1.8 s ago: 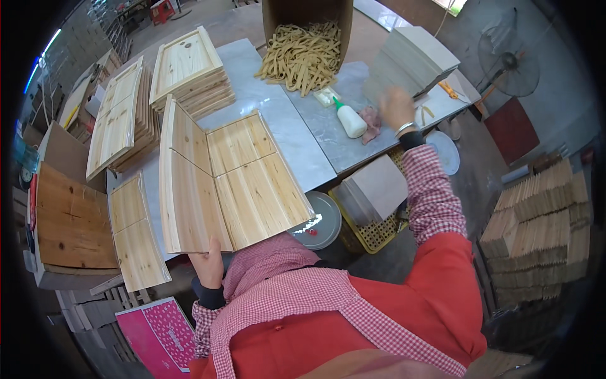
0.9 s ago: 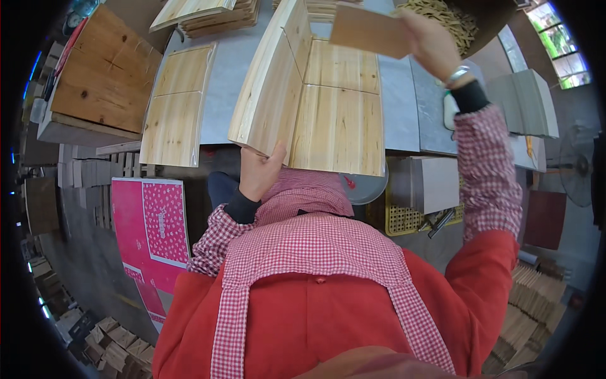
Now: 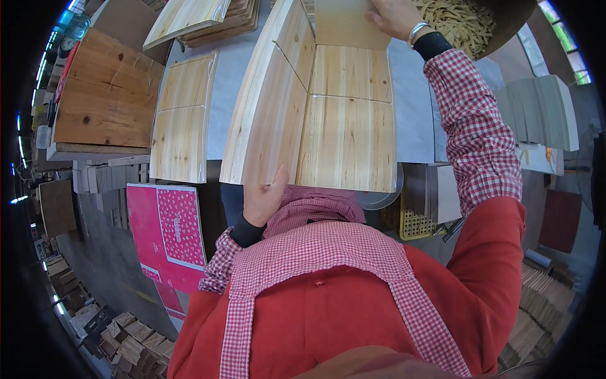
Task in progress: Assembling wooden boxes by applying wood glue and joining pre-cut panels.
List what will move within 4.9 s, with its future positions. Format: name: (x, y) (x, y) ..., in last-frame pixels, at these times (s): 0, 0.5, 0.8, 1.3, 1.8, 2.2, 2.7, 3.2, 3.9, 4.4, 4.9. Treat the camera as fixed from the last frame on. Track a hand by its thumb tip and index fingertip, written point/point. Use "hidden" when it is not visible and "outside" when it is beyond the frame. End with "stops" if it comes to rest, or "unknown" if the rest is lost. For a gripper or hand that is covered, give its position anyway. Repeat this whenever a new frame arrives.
wooden box body of joined pine panels: (312, 109) (313, 110) (317, 110) (320, 106) (331, 107) (323, 111) (323, 119) (323, 119) (323, 119) (324, 130) (326, 126)
thin pinkish-grey divider board: (449, 193) (449, 193) (449, 193) (449, 193) (449, 193) (449, 193) (457, 196) (482, 229) (402, 183) (369, 78) (359, 76)
left hand: (284, 169)/(277, 153) (283, 169)/(276, 154) (288, 172)/(281, 158) (295, 175)/(288, 159) (296, 169)/(293, 155) (280, 183)/(272, 159) (287, 208)/(288, 192) (405, 239)/(437, 222) (362, 191)/(369, 174) (294, 174)/(272, 152) (305, 168)/(292, 174)
right hand: (373, 10)/(375, 1) (370, 9)/outside (358, 16)/(369, 2) (355, 14)/(366, 1) (356, 19)/(367, 3) (534, 117)/(540, 117) (429, 210)/(447, 203) (478, 244)/(471, 240) (451, 165)/(460, 144) (411, 72)/(424, 60) (401, 69)/(408, 49)

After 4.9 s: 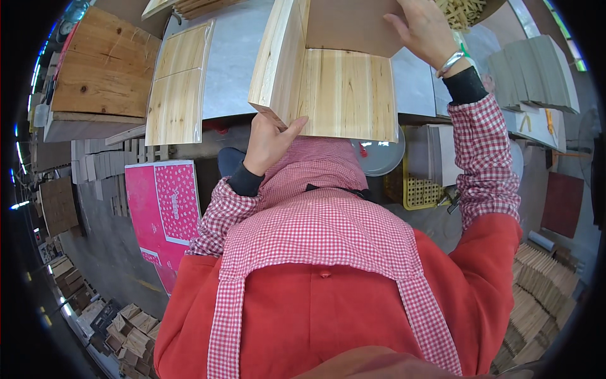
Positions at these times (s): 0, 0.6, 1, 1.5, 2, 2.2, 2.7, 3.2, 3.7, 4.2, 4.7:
wooden box body of joined pine panels: (322, 76) (321, 75) (320, 74) (321, 69) (318, 73) (318, 73) (318, 73) (318, 73) (311, 71) (309, 74) (316, 78)
pine panel with X brace: outside outside outside outside outside outside hidden (495, 70) (455, 69) (454, 57) (434, 40)
left hand: (303, 120)/(289, 128) (303, 118)/(293, 121) (302, 120)/(291, 128) (297, 121)/(287, 130) (186, 15)/(197, 12) outside outside outside outside outside outside
right hand: (394, 16)/outside (385, 10)/outside (368, 14)/(379, 0) (364, 15)/(376, 1) (390, 5)/outside (398, 22)/outside outside (495, 128)/(510, 123) (441, 119)/(451, 106) (428, 120)/(430, 113) (413, 124)/(416, 116)

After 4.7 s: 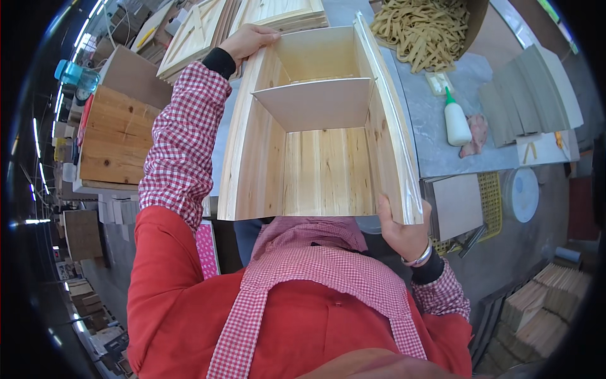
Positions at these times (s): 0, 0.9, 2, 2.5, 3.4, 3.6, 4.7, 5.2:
wooden box body of joined pine panels: (308, 152) (309, 153) (312, 159) (311, 156) (311, 158) (331, 151) (349, 147) (349, 147)
pine panel with X brace: (388, 118) (366, 140) (353, 151) (354, 154) (355, 147) (377, 139) (377, 144) (377, 144)
framed pine panel with a knot: (155, 196) (155, 196) (155, 196) (155, 196) (155, 196) (155, 196) (173, 190) (100, 227)
left hand: (276, 36)/(278, 38) (290, 82)/(291, 77) (292, 90)/(291, 87) (291, 87)/(289, 89) (253, 67)/(264, 55) (258, 88)/(273, 82) (187, 199)/(195, 193) (176, 186)/(148, 165)
right hand: (383, 202)/(387, 193) (382, 195)/(385, 188) (384, 195)/(392, 177) (385, 198)/(394, 180) (394, 208)/(395, 186) (412, 169)/(413, 148) (472, 163)/(468, 152) (322, 305)/(285, 314)

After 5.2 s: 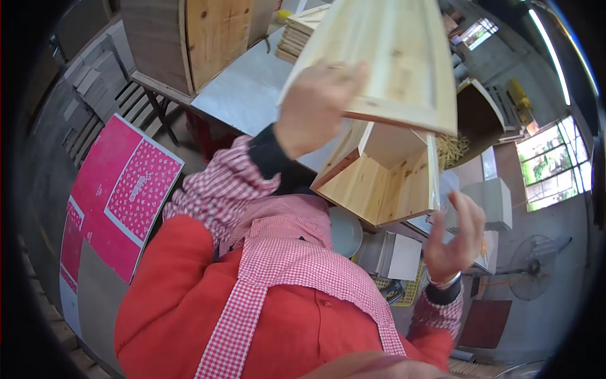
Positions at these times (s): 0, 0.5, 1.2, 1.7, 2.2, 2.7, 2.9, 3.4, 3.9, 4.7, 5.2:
wooden box body of joined pine panels: (379, 175) (379, 175) (379, 175) (372, 172) (371, 170) (383, 159) (373, 156) (373, 156) (373, 156) (373, 156) (352, 178)
framed pine panel with a knot: (379, 57) (428, 104) (405, 129) (406, 145) (414, 154) (413, 149) (394, 142) (394, 142) (394, 142) (394, 142) (366, 162)
tan rubber band: hidden hidden hidden hidden hidden hidden hidden hidden (497, 184) (404, 156) (408, 172)
left hand: (341, 100)/(358, 71) (428, 158)/(437, 140) (367, 159)/(375, 130) (355, 148)/(365, 132) (341, 138)/(353, 124) (334, 136)/(345, 120) (306, 122)/(316, 111) (238, 117)/(247, 116) (436, 129)/(457, 96) (296, 155)/(293, 135) (278, 183)/(293, 173)
right hand: (444, 210)/(458, 192) (447, 164)/(445, 143) (431, 184)/(425, 155) (417, 180)/(415, 157) (425, 197)/(439, 180) (429, 203)/(436, 190) (440, 167)/(443, 161) (463, 123)/(462, 125) (474, 138)/(475, 138) (447, 222)/(446, 229) (390, 227)/(391, 225)

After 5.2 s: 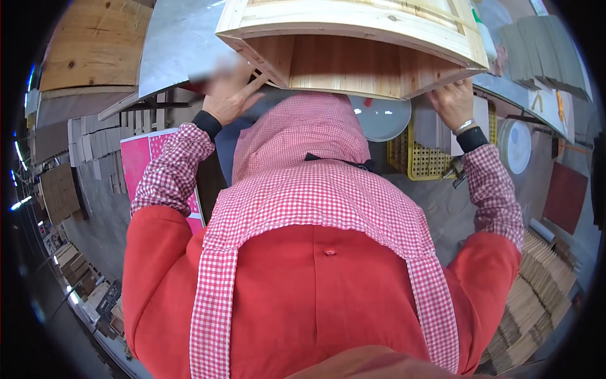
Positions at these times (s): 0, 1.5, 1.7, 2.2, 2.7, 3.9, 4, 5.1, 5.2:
wooden box body of joined pine panels: (350, 40) outside outside outside outside (318, 13) stops
framed pine panel with a knot: (355, 13) outside outside outside outside outside stops
tan rubber band: (417, 8) (338, 8) outside outside outside outside stops
left hand: (260, 95)/(267, 76) (455, 72)/(468, 60) (470, 78)/(479, 64) (267, 46)/(234, 3) (236, 66)/(236, 28) (265, 49)/outside (270, 32)/outside (232, 87)/(210, 78) (242, 89)/(226, 80)
right hand: (432, 90)/(433, 88) (464, 36)/(465, 35) outside outside outside unknown

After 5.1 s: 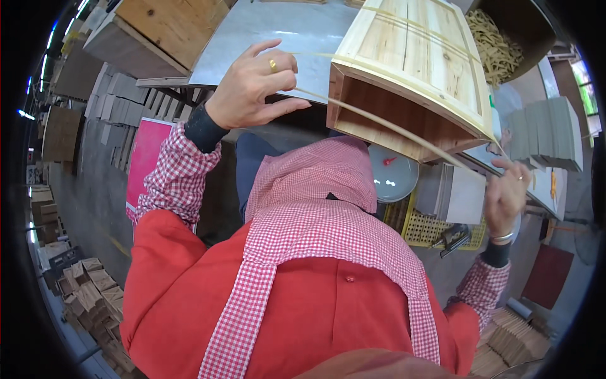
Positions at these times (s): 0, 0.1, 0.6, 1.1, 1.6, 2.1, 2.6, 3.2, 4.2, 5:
wooden box body of joined pine panels: (407, 81) (407, 81) (407, 81) (407, 81) (429, 49) (453, 22) outside outside (366, 4) outside
framed pine panel with a knot: (417, 52) (417, 52) (417, 52) (417, 52) (432, 37) (452, 18) (380, 1) (382, 7) (354, 16) (354, 17)
tan rubber band: (423, 31) (423, 31) (423, 31) (423, 31) (423, 31) (425, 3) (357, 44) (351, 51) (351, 51) (334, 42)
tan rubber band: (388, 121) (386, 132) (302, 73) hidden hidden hidden hidden hidden hidden hidden
left hand: (300, 103)/(287, 87) (302, 109)/(293, 96) (305, 125)/(318, 110) (320, 2)/(326, 9) outside/(374, 14) outside outside unknown
right hand: (494, 173)/(497, 184) (476, 182)/(478, 190) (440, 159)/(444, 160) (494, 86)/(487, 79) (464, 38)/(456, 47) unknown

